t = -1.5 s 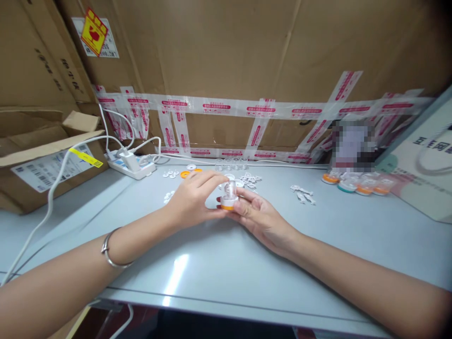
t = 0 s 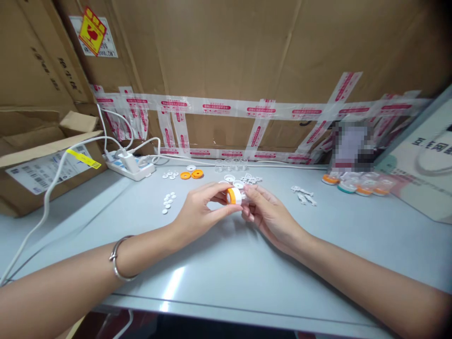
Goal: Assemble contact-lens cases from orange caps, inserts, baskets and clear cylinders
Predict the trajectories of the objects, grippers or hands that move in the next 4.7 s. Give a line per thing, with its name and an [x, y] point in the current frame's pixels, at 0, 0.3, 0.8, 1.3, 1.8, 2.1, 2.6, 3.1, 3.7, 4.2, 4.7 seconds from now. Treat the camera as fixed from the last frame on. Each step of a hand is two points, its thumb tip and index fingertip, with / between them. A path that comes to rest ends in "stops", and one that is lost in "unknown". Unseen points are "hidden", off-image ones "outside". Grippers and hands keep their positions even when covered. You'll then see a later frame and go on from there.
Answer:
assembled clear and orange lens case: [237, 196] [235, 197] [235, 198] [238, 204] [236, 204] [236, 203] [241, 190] [317, 176] stops
small white gear spindle: hidden hidden hidden hidden hidden hidden hidden hidden [164, 175] [191, 197] [233, 232]
left hand: [239, 208]/[238, 190] [238, 205]/[242, 198] [240, 206]/[239, 201] [243, 209]/[245, 205] [240, 209]/[245, 210] [243, 211]/[245, 207] [238, 201]/[243, 193] [196, 162]/[199, 151] [164, 176]/[164, 177] [235, 232]/[239, 237] [190, 174]/[186, 172]
right hand: [246, 185]/[244, 196] [245, 198]/[246, 195] [240, 192]/[243, 194] [244, 185]/[236, 190] [242, 196]/[234, 193] [239, 192]/[236, 198] [242, 199]/[239, 172] [308, 180]/[316, 167] [312, 162]/[319, 155] [285, 165]/[281, 160] [282, 167]/[277, 164]

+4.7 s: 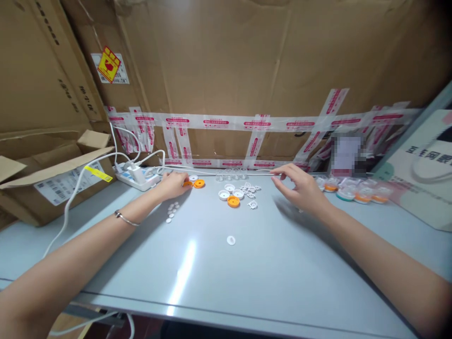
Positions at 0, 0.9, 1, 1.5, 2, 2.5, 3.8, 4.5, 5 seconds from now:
orange cap: [188, 184] [229, 224] [228, 220] [225, 213] [224, 211] [226, 212] [230, 214] [226, 212] [226, 214]
small white gear spindle: [231, 240] [228, 227] [228, 222] [227, 218] [226, 218] [227, 218] hidden hidden hidden
small white gear: hidden hidden hidden [154, 202] [159, 202] [217, 204] [228, 214] [225, 215] [225, 217]
left hand: [192, 185]/[188, 183] [232, 236]/[235, 224] [233, 234]/[235, 215] [150, 205]/[153, 206] [158, 205]/[158, 208] [214, 203]/[216, 206] [229, 216]/[229, 218] [217, 221]/[231, 217] [217, 222]/[229, 218]
right hand: [274, 179]/[270, 176] [250, 209]/[242, 206] [245, 215]/[236, 210] [234, 218]/[230, 216] [236, 215]/[232, 213] [229, 221]/[228, 206] [228, 222]/[226, 213] [231, 220]/[226, 217] [231, 221]/[223, 221]

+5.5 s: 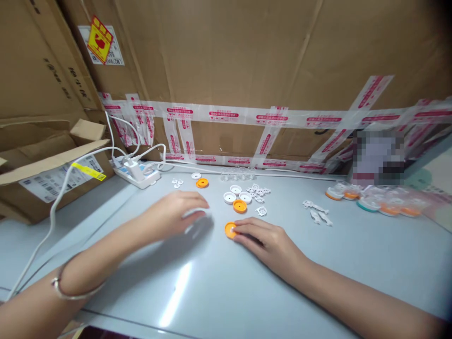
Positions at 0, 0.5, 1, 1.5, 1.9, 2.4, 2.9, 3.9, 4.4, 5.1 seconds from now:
small white gear: hidden [169, 209] [174, 213] [222, 230] [229, 235] [230, 235] [229, 235] [228, 236] stops
small white gear: hidden hidden hidden hidden hidden hidden [174, 205] [241, 223] [234, 233] [233, 236]
left hand: [201, 213]/[209, 213] [163, 209]/[165, 211] [172, 213]/[174, 214] [215, 228]/[222, 231] [223, 234]/[230, 240] [223, 242]/[236, 245] [170, 208]/[172, 204] [236, 235]/[236, 224] [233, 244]/[233, 234] [232, 249]/[234, 231]
right hand: [238, 237]/[229, 235] [238, 239]/[232, 230] [237, 239]/[230, 228] [233, 241]/[228, 227] [233, 241]/[228, 223] [232, 244]/[230, 226] [235, 243]/[234, 221] [249, 229]/[241, 228] [242, 240]/[233, 238] [246, 236]/[235, 236]

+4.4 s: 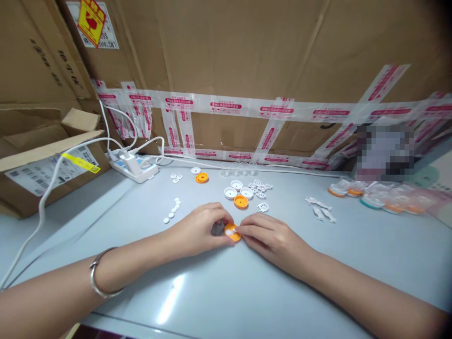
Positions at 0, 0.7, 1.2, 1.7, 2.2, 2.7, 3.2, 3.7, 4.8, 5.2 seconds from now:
orange cap: [232, 232] [231, 233] [233, 234] [233, 234] [233, 234] [233, 236] [234, 235] [235, 239] [242, 231] [241, 236]
round white insert: [230, 193] [230, 193] [232, 194] [233, 193] [231, 197] [226, 221] [228, 223] [234, 231] [233, 225] [234, 239]
left hand: [236, 241]/[235, 231] [235, 247]/[236, 228] [224, 198]/[232, 194] [241, 204]/[248, 194] [231, 198]/[226, 201] [230, 217]/[234, 219] [231, 223]/[235, 222] [241, 242]/[241, 233] [239, 238]/[239, 220] [237, 252]/[244, 239]
right hand: [245, 237]/[235, 235] [249, 233]/[238, 232] [255, 226]/[251, 222] [245, 244]/[249, 231] [235, 257]/[240, 231] [237, 247]/[240, 233] [237, 248]/[236, 233] [235, 247]/[238, 233] [250, 231]/[240, 230] [268, 223]/[265, 225]

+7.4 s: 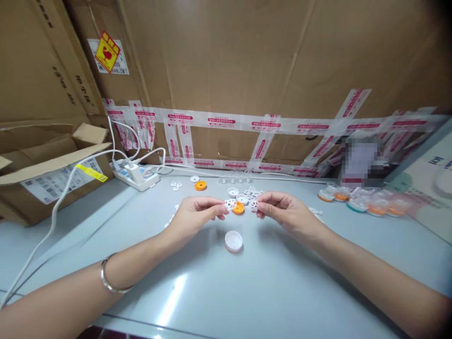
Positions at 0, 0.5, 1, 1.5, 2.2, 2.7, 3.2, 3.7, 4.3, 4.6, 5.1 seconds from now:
white basket stem: [230, 204] [233, 215] [234, 215] [236, 220] [235, 219] [235, 220] [236, 219] [235, 221] [229, 211] [229, 210] [233, 222]
white perforated lens basket: [254, 205] [240, 214] [239, 215] [238, 221] [240, 219] [239, 221] [241, 221] [239, 221] [230, 210] [230, 209] [236, 216]
white perforated lens basket: hidden hidden hidden hidden hidden hidden hidden [255, 200] [255, 200] [256, 200] [241, 222]
left hand: [228, 207]/[230, 209] [233, 217]/[235, 219] [237, 223]/[236, 208] [233, 224]/[247, 221] [233, 226]/[244, 217] [233, 228]/[239, 201] [234, 229]/[241, 214] [235, 229]/[241, 223] [226, 216]/[228, 209] [226, 216]/[229, 209] [234, 229]/[241, 219]
right hand: [256, 205]/[254, 207] [245, 212]/[244, 213] [244, 213]/[243, 213] [240, 218]/[235, 215] [240, 225]/[235, 212] [241, 227]/[236, 215] [240, 226]/[239, 217] [241, 221]/[242, 216] [265, 190]/[264, 189] [259, 204]/[256, 206] [249, 226]/[245, 227]

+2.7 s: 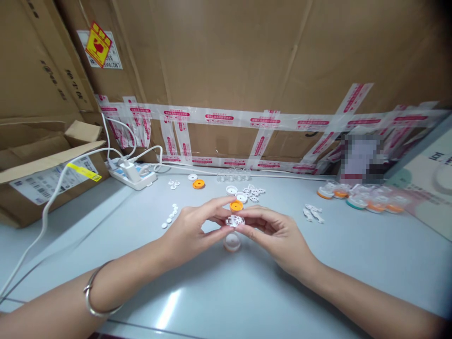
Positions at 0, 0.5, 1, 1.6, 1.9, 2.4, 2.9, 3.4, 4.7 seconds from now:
white basket stem: [233, 221] [234, 221] [233, 223] [227, 211] [227, 210] [231, 222] [239, 222] [232, 218] [232, 234]
white perforated lens basket: [237, 221] [240, 221] [238, 221] [228, 210] [228, 209] [234, 216] [241, 225] [236, 218] [233, 234]
white perforated lens basket: hidden hidden [254, 199] [254, 199] [255, 199] [240, 223] [241, 212] [237, 216] [233, 233]
left hand: [231, 228]/[237, 201] [232, 230]/[240, 214] [234, 230]/[240, 223] [224, 216]/[227, 209] [225, 216]/[227, 209] [232, 229]/[240, 220] [231, 231]/[243, 222] [230, 223]/[236, 216] [235, 259]/[230, 235]
right hand: [239, 228]/[235, 215] [239, 227]/[238, 217] [240, 221]/[240, 216] [265, 189]/[263, 187] [258, 202]/[255, 205] [247, 227]/[244, 228] [245, 216]/[240, 206] [240, 223]/[232, 209] [237, 234]/[230, 233]

